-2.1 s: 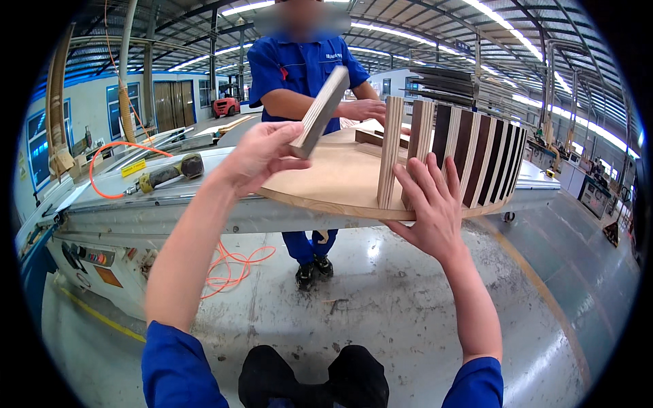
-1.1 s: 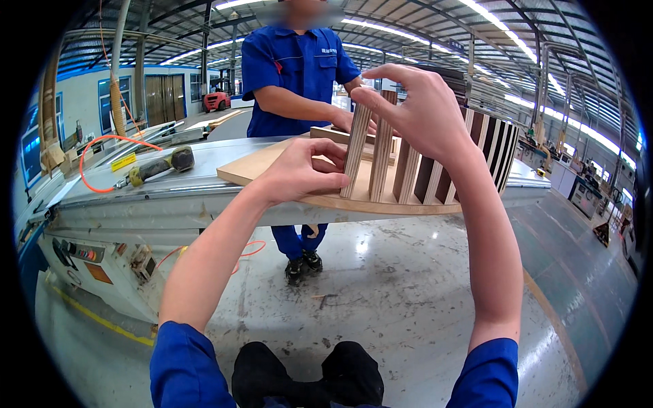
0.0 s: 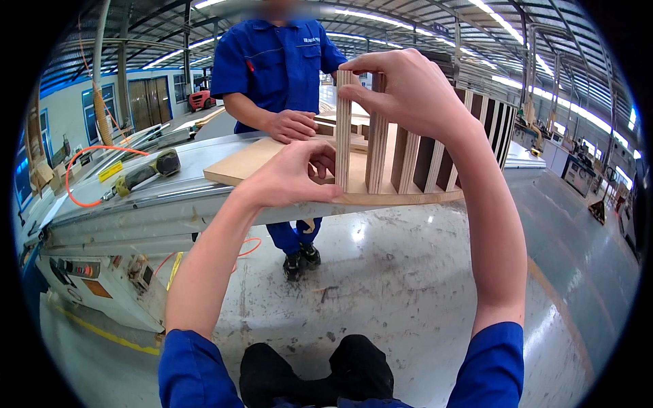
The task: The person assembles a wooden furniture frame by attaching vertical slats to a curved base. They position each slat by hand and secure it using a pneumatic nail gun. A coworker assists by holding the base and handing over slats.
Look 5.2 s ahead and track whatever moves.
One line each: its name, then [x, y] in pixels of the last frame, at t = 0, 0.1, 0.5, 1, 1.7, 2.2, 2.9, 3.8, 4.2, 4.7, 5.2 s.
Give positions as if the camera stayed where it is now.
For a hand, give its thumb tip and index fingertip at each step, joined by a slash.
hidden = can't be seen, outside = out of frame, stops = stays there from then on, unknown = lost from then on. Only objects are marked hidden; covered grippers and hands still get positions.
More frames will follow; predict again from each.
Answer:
left hand: [341, 194]/[341, 169] [341, 193]/[340, 168] [343, 194]/[337, 171] [344, 191]/[340, 167] [346, 194]/[345, 156] [346, 197]/[344, 158] [348, 189]/[344, 154] [344, 194]/[341, 169] stops

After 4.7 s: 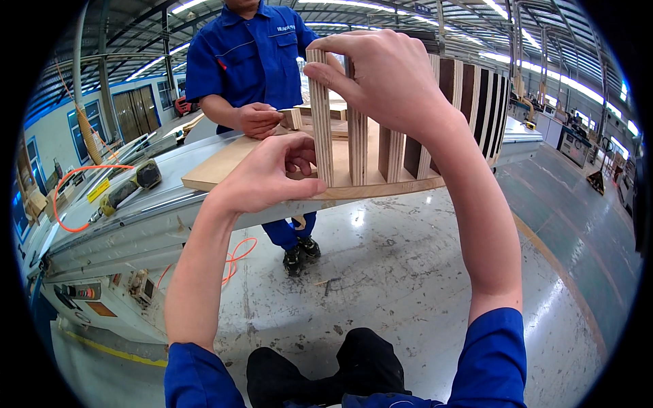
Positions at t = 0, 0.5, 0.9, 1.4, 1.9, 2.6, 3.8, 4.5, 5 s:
left hand: [325, 189]/[323, 165] [324, 191]/[324, 162] [331, 190]/[334, 160] [334, 190]/[330, 158] [234, 147]/[232, 104] [218, 110]/[237, 78] [322, 190]/[325, 164] stops
right hand: [310, 73]/[322, 52] [311, 73]/[324, 52] [320, 73]/[328, 55] [318, 72]/[328, 53] [302, 86]/[319, 77] [308, 72]/[323, 46] [313, 70]/[325, 57] [308, 69]/[317, 54] [309, 66]/[331, 63]

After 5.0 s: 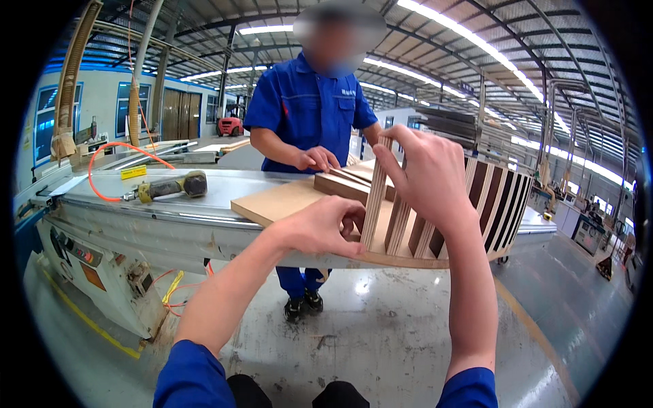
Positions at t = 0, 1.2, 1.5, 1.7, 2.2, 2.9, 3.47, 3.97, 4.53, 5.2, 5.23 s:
left hand: [363, 251]/[366, 229] [349, 179]/[348, 163] [337, 157]/[353, 155] [341, 193]/[345, 191] [341, 210]/[345, 208] [340, 211]/[343, 209] [339, 215]/[344, 210] [314, 135]/[321, 129] [332, 203]/[327, 204] [371, 246]/[371, 218] [371, 248]/[371, 221]

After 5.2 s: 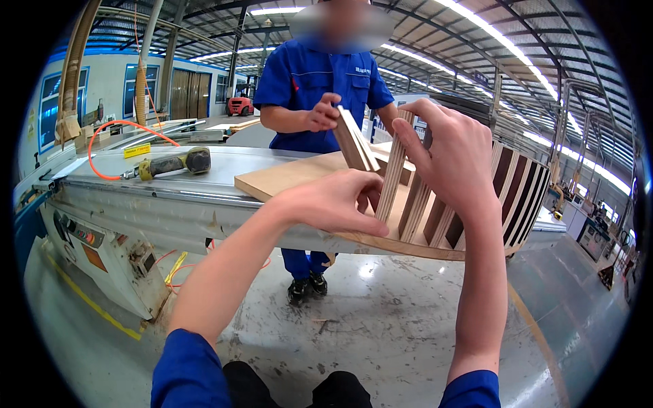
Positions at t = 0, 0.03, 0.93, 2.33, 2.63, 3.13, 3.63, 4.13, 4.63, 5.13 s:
left hand: [382, 232]/[382, 201] [382, 234]/[383, 205] [375, 243]/[379, 214] [376, 240]/[385, 215] stops
right hand: [399, 122]/[417, 122] [398, 122]/[416, 121] [394, 122]/[412, 121] [399, 124]/[412, 117] [395, 119]/[414, 117] [384, 149]/[402, 147] [394, 118]/[411, 111] [394, 121]/[414, 117] stops

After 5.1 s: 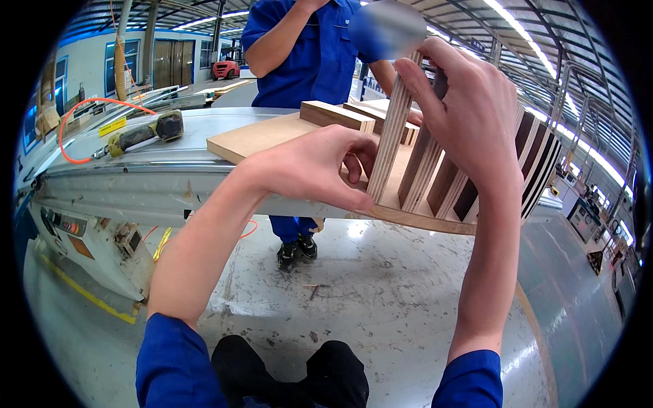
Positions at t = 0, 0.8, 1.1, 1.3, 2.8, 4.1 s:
yellow pneumatic nail gun: [149, 132] [149, 132] [153, 133] [153, 130] [364, 285] [369, 294]
left hand: [371, 208]/[383, 175] [211, 124]/[214, 95] [147, 144]/[152, 123] [149, 145]/[151, 124] [348, 272]/[360, 269] [352, 279]/[367, 274]

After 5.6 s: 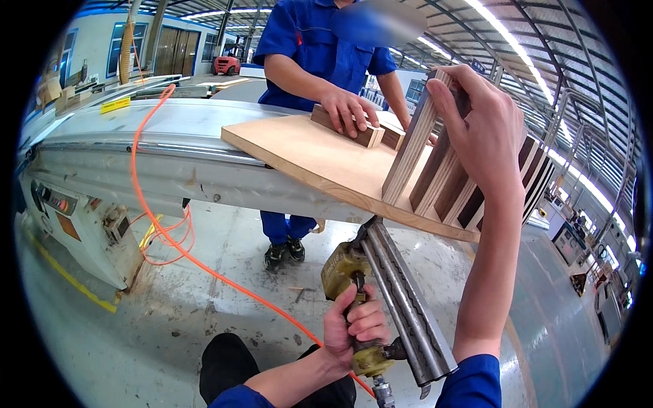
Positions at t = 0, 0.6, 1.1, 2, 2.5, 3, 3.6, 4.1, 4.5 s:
plywood slat: [413, 140] [408, 140] [408, 138] [447, 157] [454, 158] [457, 159] [460, 163] [462, 164] [472, 173]
yellow pneumatic nail gun: [369, 298] [224, 275] [101, 189] [169, 109] [163, 112] stops
plywood slat: [346, 125] [346, 125] [346, 125] [346, 125] [346, 125] [364, 138] [351, 130] [384, 124] [409, 125]
left hand: [350, 284]/[364, 281] [195, 269]/[219, 238] [118, 195]/[108, 151] [163, 124]/[188, 88] [195, 93]/[221, 64] [371, 143]/[383, 135] [384, 145]/[393, 138] [397, 111]/[390, 92] [408, 171]/[407, 148]
right hand: [427, 79]/[445, 78] [427, 81]/[444, 81] [416, 92]/[437, 89] [470, 109]/[475, 98] [475, 111]/[478, 99] [477, 116]/[482, 102] [483, 118]/[489, 102] [489, 121]/[490, 104] [501, 137]/[502, 119]

